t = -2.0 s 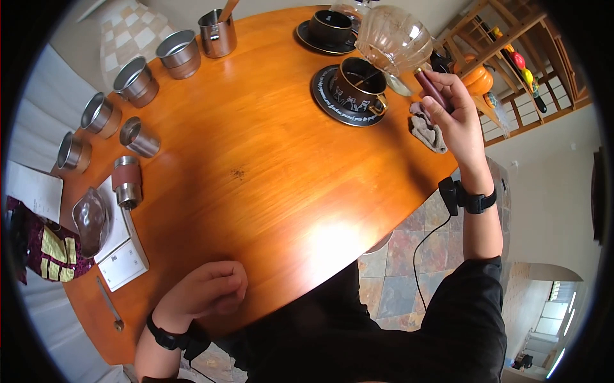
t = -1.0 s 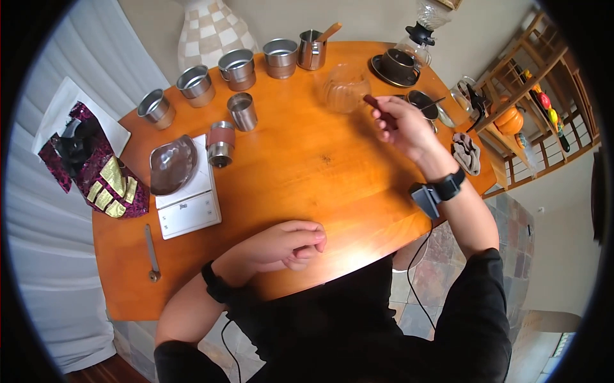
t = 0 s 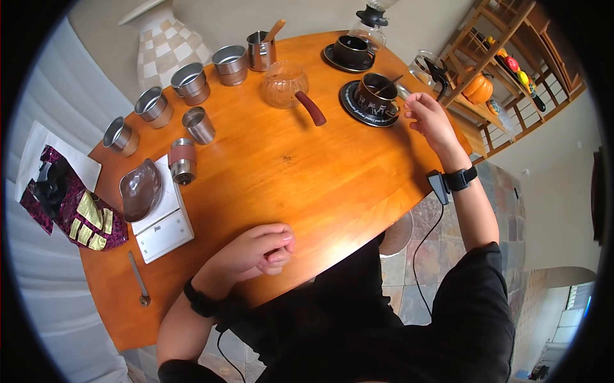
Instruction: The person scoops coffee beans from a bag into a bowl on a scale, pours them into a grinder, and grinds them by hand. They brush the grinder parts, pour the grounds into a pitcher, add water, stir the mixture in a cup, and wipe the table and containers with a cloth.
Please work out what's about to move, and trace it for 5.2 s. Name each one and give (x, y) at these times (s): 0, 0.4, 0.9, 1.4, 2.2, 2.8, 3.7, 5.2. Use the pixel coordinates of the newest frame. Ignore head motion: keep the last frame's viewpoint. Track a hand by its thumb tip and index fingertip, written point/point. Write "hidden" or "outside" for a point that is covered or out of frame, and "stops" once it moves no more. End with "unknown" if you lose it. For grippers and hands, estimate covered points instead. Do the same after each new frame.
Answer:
black cat-print cup with gold handle: (376, 94) (377, 95) (376, 101) (374, 112) stops
black saucer with white lettering: (368, 103) (370, 104) (369, 111) (367, 122) stops
gold spoon with black handle: (389, 85) (389, 85) (389, 85) (391, 101) (390, 83) (392, 88) (388, 89) (388, 96)
left hand: (288, 236)/(287, 250) (286, 236)/(287, 250) (287, 235)/(286, 249) (285, 234)/(284, 251) (285, 239)/(280, 256) (275, 251)/(276, 262) (279, 245)/(278, 259) (278, 247)/(278, 259)
right hand: (408, 98)/(405, 101) (398, 99)/(394, 106) (389, 109)/(388, 122) (409, 97)/(402, 100) (394, 79)/(389, 82) (394, 83)/(391, 88) (392, 86)/(389, 91) (392, 91)/(389, 94)

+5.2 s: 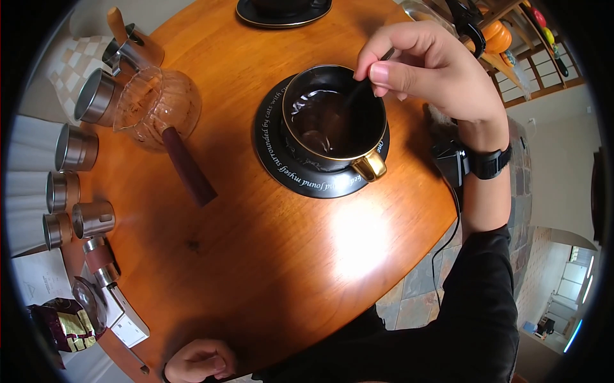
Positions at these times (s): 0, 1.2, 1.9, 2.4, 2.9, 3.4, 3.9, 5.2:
gold spoon with black handle: (360, 88) (359, 79) (359, 85) (357, 86) (359, 77) (359, 81) (361, 69) (375, 39)
right hand: (370, 70)/(363, 74) (377, 61)/(370, 64) (376, 63)/(365, 64) (372, 65)/(358, 73) (368, 51)/(357, 62) (369, 52)/(359, 62) (370, 44)/(359, 50) outside

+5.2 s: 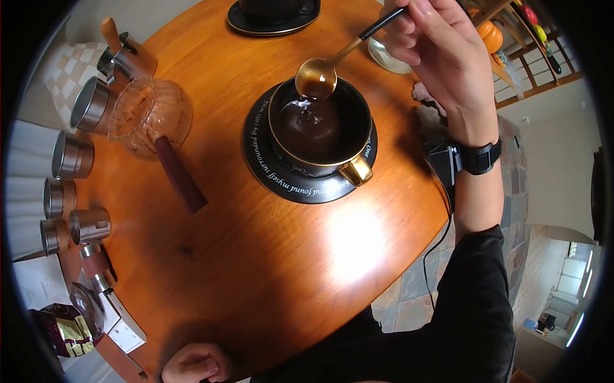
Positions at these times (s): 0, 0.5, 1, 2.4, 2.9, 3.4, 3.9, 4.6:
glass pitcher with red-brown handle: (151, 118) (151, 118) (151, 118) (151, 118) (151, 118) (151, 118) (151, 118) (142, 129)
black cat-print cup with gold handle: (319, 124) (319, 124) (319, 124) (319, 124) (312, 151) (309, 135) (303, 76) (304, 69)
black saucer with white lettering: (310, 142) (310, 142) (310, 142) (310, 142) (300, 163) (300, 146) (299, 91) (300, 84)
gold spoon with black handle: (354, 45) (337, 71) (347, 84) (342, 95) (320, 31) stops
left hand: (210, 364)/(217, 375) (211, 367)/(217, 375) (213, 367)/(219, 375) (224, 361)/(231, 370) stops
right hand: outside/(405, 0) (365, 49)/(354, 55) (364, 33)/(353, 44) (348, 69)/(337, 70) (354, 213)/(390, 194) (329, 174)/(376, 167) (327, 96)/(362, 95) (170, 193)/(220, 165)

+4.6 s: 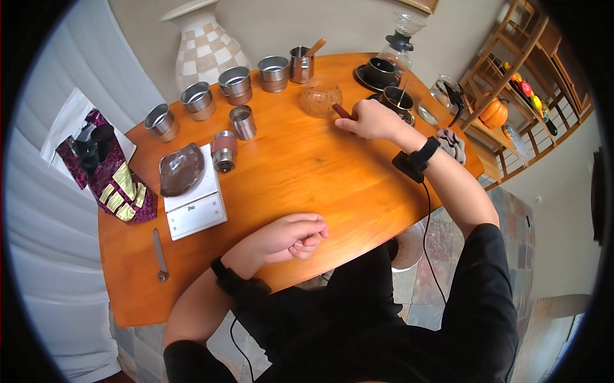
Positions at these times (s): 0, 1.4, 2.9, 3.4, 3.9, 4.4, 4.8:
gray cleaning cloth: (451, 146) (456, 146) (414, 165) (440, 159) (436, 154) (358, 163) (315, 173)
right hand: (341, 122)/(360, 125) (466, 142)/(459, 135) (417, 193)/(414, 166) (440, 166)/(436, 146) (433, 166)/(432, 146) (362, 174)/(349, 148) (318, 182)/(291, 162)

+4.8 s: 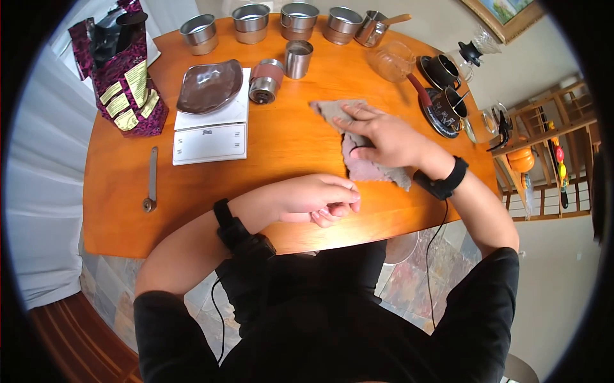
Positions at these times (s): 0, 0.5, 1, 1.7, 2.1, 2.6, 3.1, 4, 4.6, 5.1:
gray cleaning cloth: (362, 141) (379, 210) (403, 175) (327, 167) (418, 196) (417, 193) (403, 186) (375, 102) (267, 187) (224, 106)
left hand: (353, 197)/(351, 209) (355, 203)/(349, 216) (354, 205)/(347, 219) (347, 233)/(338, 242) (348, 233)/(338, 244) (354, 221)/(351, 232) (294, 246)/(295, 252) (268, 240)/(270, 241) (178, 119)/(165, 110) (185, 108)/(185, 94)
right hand: (360, 151)/(339, 119) (382, 192)/(373, 188) (410, 177)/(403, 151) (334, 175)/(324, 168) (403, 215)/(406, 198) (411, 231)/(403, 218) (398, 224)/(393, 176) (369, 126)/(360, 90) (294, 230)/(255, 209) (268, 132)/(236, 121)

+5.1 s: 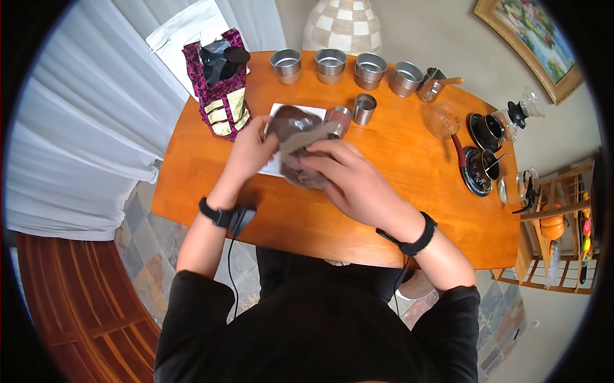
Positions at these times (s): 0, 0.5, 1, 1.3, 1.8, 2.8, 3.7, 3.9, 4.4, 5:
glass pitcher with red-brown handle: (443, 120) (443, 120) (443, 120) (443, 120) (443, 120) (443, 120) (443, 120) (443, 120) (442, 119) (431, 182)
gray cleaning cloth: (307, 156) (314, 159) (293, 128) (264, 134) (281, 145) (383, 157) (449, 195) (416, 223) (435, 242) (459, 202)
brown ceramic bowl: (293, 124) (273, 204) (248, 214) (263, 231) (253, 196) (293, 115) (302, 119) stops
left hand: (273, 136)/(274, 124) (243, 211)/(245, 192) (226, 218)/(229, 204) (244, 228)/(248, 215) (229, 202)/(235, 190) (267, 119)/(272, 120) (340, 195)/(345, 194) (413, 175)/(416, 177) (458, 140)/(460, 152) (411, 196)/(407, 213)
right hand: (331, 178)/(313, 169) (315, 175)/(305, 153) (299, 138)/(292, 119) (274, 146)/(262, 134) (298, 151)/(287, 150) (378, 183)/(373, 157) (444, 213)/(446, 192) (413, 248)/(411, 228) (439, 261)/(437, 247) (454, 221)/(463, 203)

